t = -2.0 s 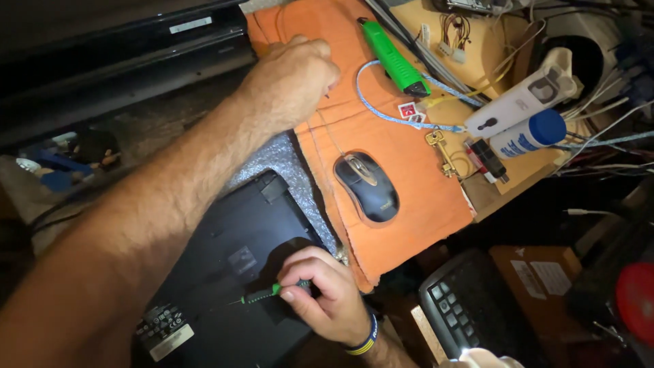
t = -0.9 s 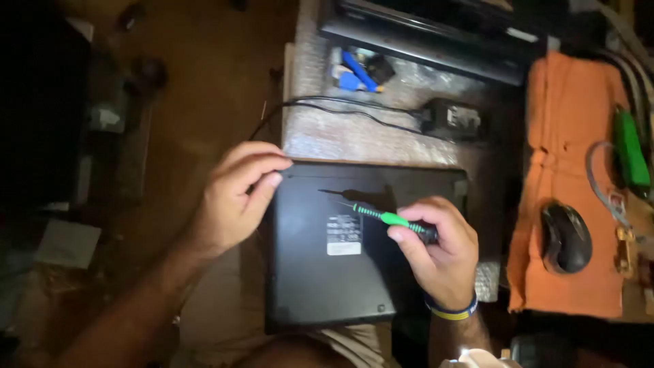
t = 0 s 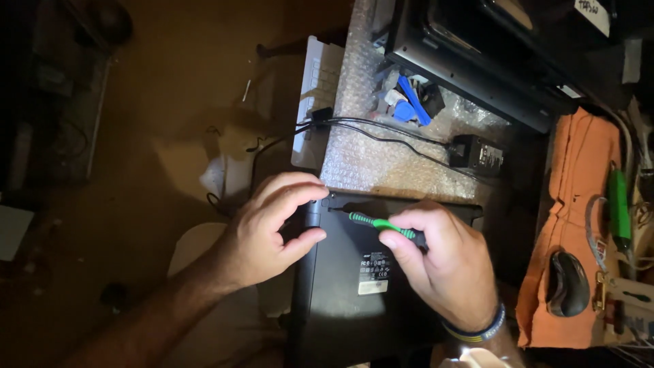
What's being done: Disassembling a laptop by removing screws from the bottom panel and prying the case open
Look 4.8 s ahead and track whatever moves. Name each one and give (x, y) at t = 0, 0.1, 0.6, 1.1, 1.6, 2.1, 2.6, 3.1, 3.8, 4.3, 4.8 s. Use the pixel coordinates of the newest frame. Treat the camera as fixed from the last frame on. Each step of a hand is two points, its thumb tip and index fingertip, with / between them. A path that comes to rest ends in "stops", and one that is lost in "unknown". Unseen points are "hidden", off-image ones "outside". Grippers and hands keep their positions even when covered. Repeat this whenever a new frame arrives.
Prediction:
green and black precision screwdriver: (380, 224) (380, 224) (364, 220) (363, 221) (361, 221) hidden hidden hidden hidden hidden hidden
left hand: (323, 228)/(325, 192) (324, 223)/(330, 197) (355, 221)/(363, 218) (361, 224)/(353, 220) (362, 221)/(352, 219) (367, 243)/(346, 202) (361, 225)/(363, 215) (352, 223)/(359, 220) (369, 237)/(362, 203) (355, 226)/(368, 203) (369, 232)/(348, 203)
right hand: (384, 238)/(399, 218) (376, 238)/(395, 219) (348, 241)/(395, 222) (344, 239)/(396, 227) (345, 238)/(388, 225) (374, 238)/(361, 236) (372, 233)/(355, 225) (376, 237)/(362, 232) (359, 234)/(353, 203) (363, 243)/(349, 205) (352, 237)/(375, 232)

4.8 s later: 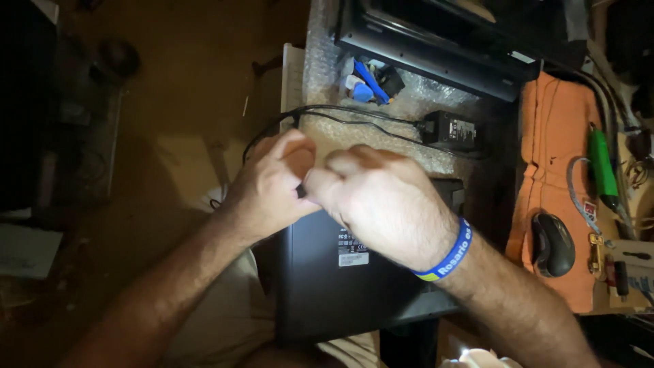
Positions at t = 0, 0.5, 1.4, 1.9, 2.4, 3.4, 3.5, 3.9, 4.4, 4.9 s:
green and black precision screwdriver: hidden hidden (332, 186) (360, 193) (458, 277) (469, 286) (468, 285) (456, 293) (439, 281) (427, 273)
tiny black screw: hidden hidden hidden (311, 176) (454, 187) (531, 149) (534, 151) hidden hidden hidden
left hand: (336, 200)/(313, 174) (301, 201)/(304, 173) (308, 203)/(305, 172) (309, 189)/(310, 186) (448, 180)/(449, 179) (519, 143)/(522, 147) (525, 146)/(528, 149) (554, 173)/(563, 171) (345, 251)/(352, 229) (345, 250)/(349, 231)
right hand: (311, 197)/(331, 190) (320, 197)/(328, 165) (345, 189)/(335, 174) (362, 197)/(357, 185) (461, 283)/(461, 276) (475, 293)/(473, 286) (473, 291)/(472, 285) (456, 302)/(465, 295) (441, 289)/(448, 283) (428, 278)/(437, 271)

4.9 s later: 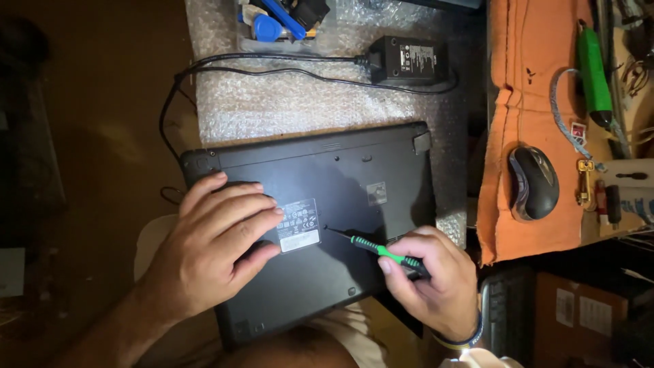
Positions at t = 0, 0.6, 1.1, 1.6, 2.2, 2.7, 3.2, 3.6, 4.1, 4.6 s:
green and black precision screwdriver: (382, 251) (374, 249) (361, 238) (360, 238) (389, 257) (372, 250) (358, 238) (353, 241) hidden hidden
left hand: (280, 241)/(279, 219) (280, 242)/(279, 219) (301, 232)/(311, 225) (337, 229)/(351, 229) (292, 236)/(304, 210) (292, 230)/(307, 207) (342, 238)/(349, 235) (342, 238)/(326, 243) (350, 250)/(336, 224) (358, 257)/(345, 220)
right hand: (383, 257)/(393, 248) (372, 252)/(382, 245) (346, 249)/(385, 242) (346, 253)/(383, 237) (388, 269)/(397, 250) (366, 259)/(377, 245) (342, 255)/(379, 242) (332, 255)/(382, 247) (357, 260)/(361, 265) (349, 261)/(368, 249)

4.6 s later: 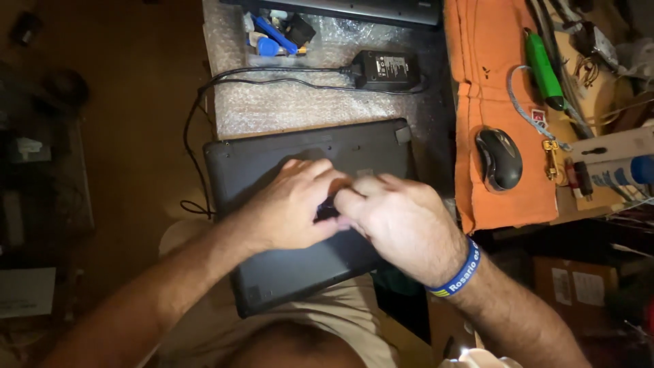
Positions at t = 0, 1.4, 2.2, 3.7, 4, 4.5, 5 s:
green and black precision screwdriver: hidden hidden (353, 203) (339, 206) (341, 205) hidden hidden
left hand: (351, 224)/(337, 195) (313, 220)/(329, 181) (316, 229)/(331, 183) (316, 201)/(339, 201) (318, 199)/(339, 200) (320, 200)/(337, 200) (316, 195)/(335, 195)
right hand: (341, 223)/(355, 210) (339, 212)/(355, 205) (363, 209)/(361, 198) (342, 211)/(357, 200) (344, 211)/(358, 200) (355, 220)/(343, 196) (359, 219)/(344, 207)

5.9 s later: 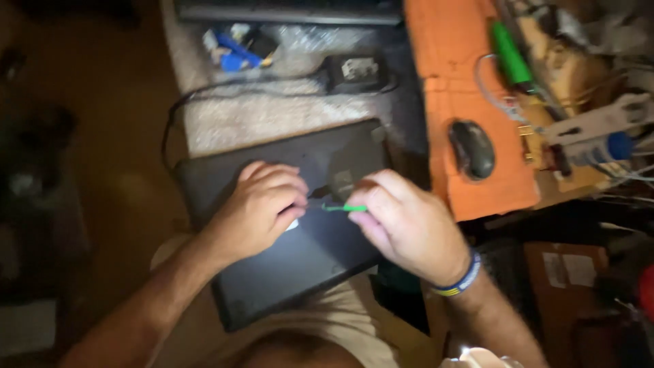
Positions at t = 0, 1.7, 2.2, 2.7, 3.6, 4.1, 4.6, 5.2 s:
green and black precision screwdriver: (352, 209) (435, 263) (429, 289) (339, 234) (234, 154) (223, 153) (232, 156) (217, 163)
black laptop with white label: (296, 217) (296, 217) (296, 217) (296, 217) (296, 217) (296, 217) (292, 202) (292, 209)
left hand: (304, 209)/(302, 208) (417, 259)/(416, 250) (421, 270)/(416, 271) (326, 239)/(317, 239) (151, 187)/(146, 170) (181, 190)/(171, 165) (193, 198)/(187, 173) (200, 204)/(193, 176)

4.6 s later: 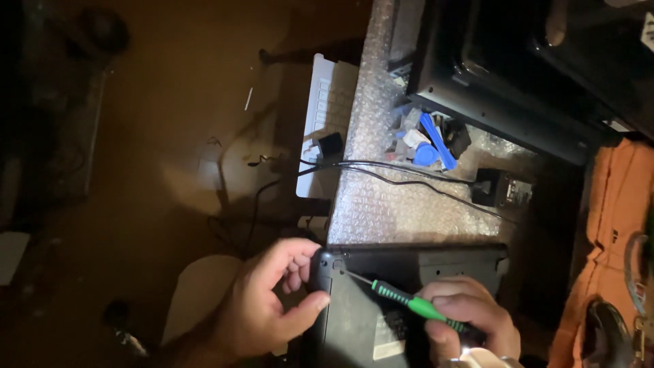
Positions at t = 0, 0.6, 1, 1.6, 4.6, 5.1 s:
green and black precision screwdriver: (421, 307) (402, 309) (419, 313) (506, 330) (550, 335) (570, 309)
black laptop with white label: (407, 322) (399, 323) (400, 324) (402, 323) (450, 295) (450, 295)
left hand: (320, 296)/(319, 257) (318, 297)/(321, 260) (316, 297)/(315, 254) (299, 302)/(293, 254) unknown
right hand: (436, 320)/(439, 304) (423, 328)/(416, 311) (427, 321)/(432, 313) (521, 349)/(536, 336) (557, 334)/(524, 322) (602, 329)/(580, 318)

